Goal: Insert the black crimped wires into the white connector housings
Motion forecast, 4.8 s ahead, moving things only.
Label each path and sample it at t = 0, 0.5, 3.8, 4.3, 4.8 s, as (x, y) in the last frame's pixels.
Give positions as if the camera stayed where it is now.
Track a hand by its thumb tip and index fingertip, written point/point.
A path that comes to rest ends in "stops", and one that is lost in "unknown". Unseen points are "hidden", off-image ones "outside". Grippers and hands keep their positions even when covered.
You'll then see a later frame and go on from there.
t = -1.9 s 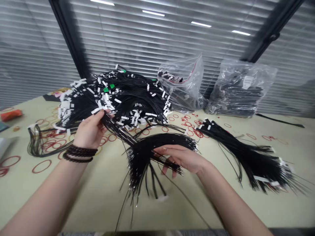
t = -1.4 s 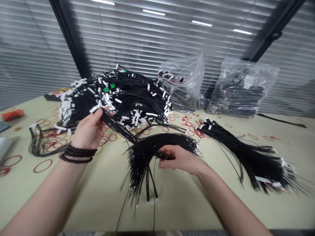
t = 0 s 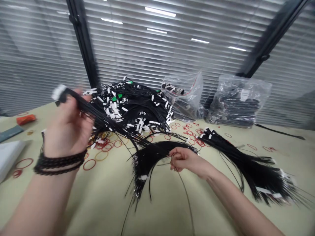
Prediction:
black wire harness with white connector: (106, 120) (122, 160) (165, 163) (162, 160) (229, 180)
bundle of loose black crimped wires: (155, 151) (155, 151) (155, 151) (155, 151) (170, 145)
left hand: (86, 101)/(91, 94) (123, 107)/(132, 115) unknown
right hand: (172, 163)/(169, 158) (162, 139)/(159, 131) (166, 167)/(167, 156) (166, 155)/(164, 151) (212, 168)/(205, 167)

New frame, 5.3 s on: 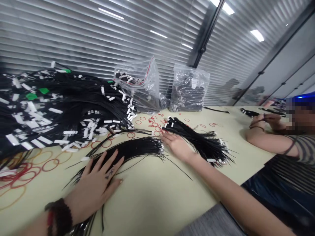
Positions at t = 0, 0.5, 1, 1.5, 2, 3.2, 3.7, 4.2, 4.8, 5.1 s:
bundle of loose black crimped wires: (123, 151) (90, 168) (79, 171) stops
partly wired harness with white connector: (113, 135) (113, 135) (118, 133) (119, 176) (121, 176) (126, 183) (126, 190) (128, 192) (125, 201) (124, 202)
single black crimped wire: hidden hidden (158, 132) (131, 135) hidden hidden (117, 174) (109, 190) (111, 193) (111, 193)
left hand: (120, 177)/(124, 157) (79, 179)/(93, 170) (84, 135)/(86, 138) (72, 158)/(94, 174) (97, 187)/(101, 183) (91, 212)/(104, 179) (105, 198)/(105, 198) (107, 201)/(112, 192) (106, 203)/(113, 199) (106, 204)/(114, 201)
right hand: (165, 144)/(163, 138) (153, 156)/(150, 158) (164, 135)/(162, 133) (143, 135)/(143, 135) (129, 159)/(120, 147) (114, 190)/(112, 195) (126, 173)/(116, 180) (113, 189)/(114, 191) (117, 188)/(116, 191) (116, 190)/(119, 188)

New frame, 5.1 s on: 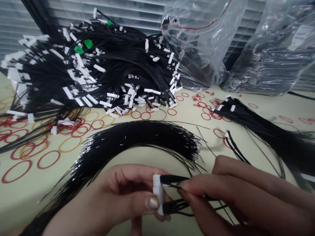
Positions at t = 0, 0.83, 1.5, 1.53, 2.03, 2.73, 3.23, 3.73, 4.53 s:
bundle of loose black crimped wires: (128, 136) (128, 136) (128, 136) (128, 136) (128, 136) (128, 136) (128, 136) (120, 139) (130, 137)
partly wired harness with white connector: (185, 198) (187, 201) (185, 202) (185, 203) (183, 201) (181, 201) (179, 206) (181, 235) (189, 218)
single black crimped wire: (177, 187) (180, 180) (175, 184) (175, 185) (174, 181) (169, 181) (167, 183) hidden hidden
left hand: (168, 200)/(178, 198) (171, 206)/(180, 204) (164, 186)/(168, 176) (164, 186)/(169, 176) (161, 185)/(165, 173) (162, 188)/(167, 178) (163, 187)/(169, 185) (159, 203)/(163, 199) (145, 175)/(152, 163)
right hand: (189, 187)/(193, 186) (186, 178)/(184, 189) unknown

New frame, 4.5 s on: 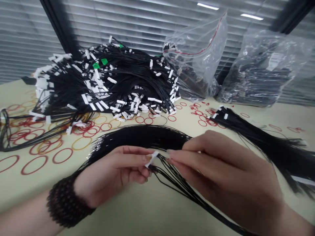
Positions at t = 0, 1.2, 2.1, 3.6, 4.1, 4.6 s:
partly wired harness with white connector: (187, 190) (173, 169) (155, 172) (154, 176) (152, 176) (159, 181)
single black crimped wire: (167, 155) (167, 149) (186, 158) hidden hidden (176, 182)
left hand: (152, 160)/(158, 152) (165, 145)/(170, 147) (144, 165)/(146, 161) (154, 171)/(156, 165) (156, 170)/(160, 164) (150, 174)/(155, 174)
right hand: (181, 162)/(172, 159) (185, 151)/(174, 158) (167, 173)/(160, 171) unknown

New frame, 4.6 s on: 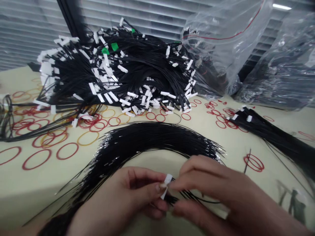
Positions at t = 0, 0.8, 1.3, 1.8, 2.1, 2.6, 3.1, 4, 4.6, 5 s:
bundle of loose black crimped wires: (150, 136) (197, 142) (209, 145) (209, 145) (209, 145) (207, 145) (203, 142) stops
partly wired harness with white connector: (185, 196) hidden hidden hidden outside outside outside (186, 235) outside (174, 227)
single black crimped wire: (209, 201) hidden hidden hidden hidden outside outside outside outside outside
single black crimped wire: (64, 190) (64, 190) (57, 231) hidden hidden (159, 129) hidden hidden hidden hidden
single black crimped wire: hidden hidden hidden hidden hidden hidden hidden (154, 172) (153, 174) (171, 159)
right hand: (174, 182)/(170, 189) (182, 146)/(170, 140) (108, 201)/(101, 190) unknown

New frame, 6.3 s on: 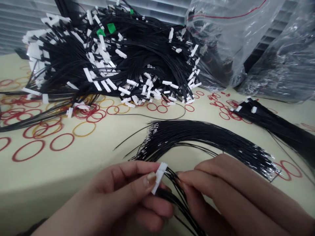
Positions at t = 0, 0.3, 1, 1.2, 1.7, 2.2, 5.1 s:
partly wired harness with white connector: (180, 200) (177, 196) (175, 197) (176, 197) (175, 197) (172, 194) (178, 192)
single black crimped wire: (177, 177) (177, 180) (177, 182) (177, 182) (176, 181) (173, 183) hidden
left hand: (165, 180)/(170, 174) (163, 178)/(172, 174) (163, 177)/(171, 171) (166, 174)/(170, 169) (171, 182)/(170, 172) (168, 185)/(170, 172) (156, 171)/(161, 154)
right hand: (186, 191)/(182, 185) (188, 187)/(198, 204) (187, 193)/(205, 220) (187, 192)/(204, 223) (181, 200)/(194, 216) (192, 191)/(187, 207) unknown

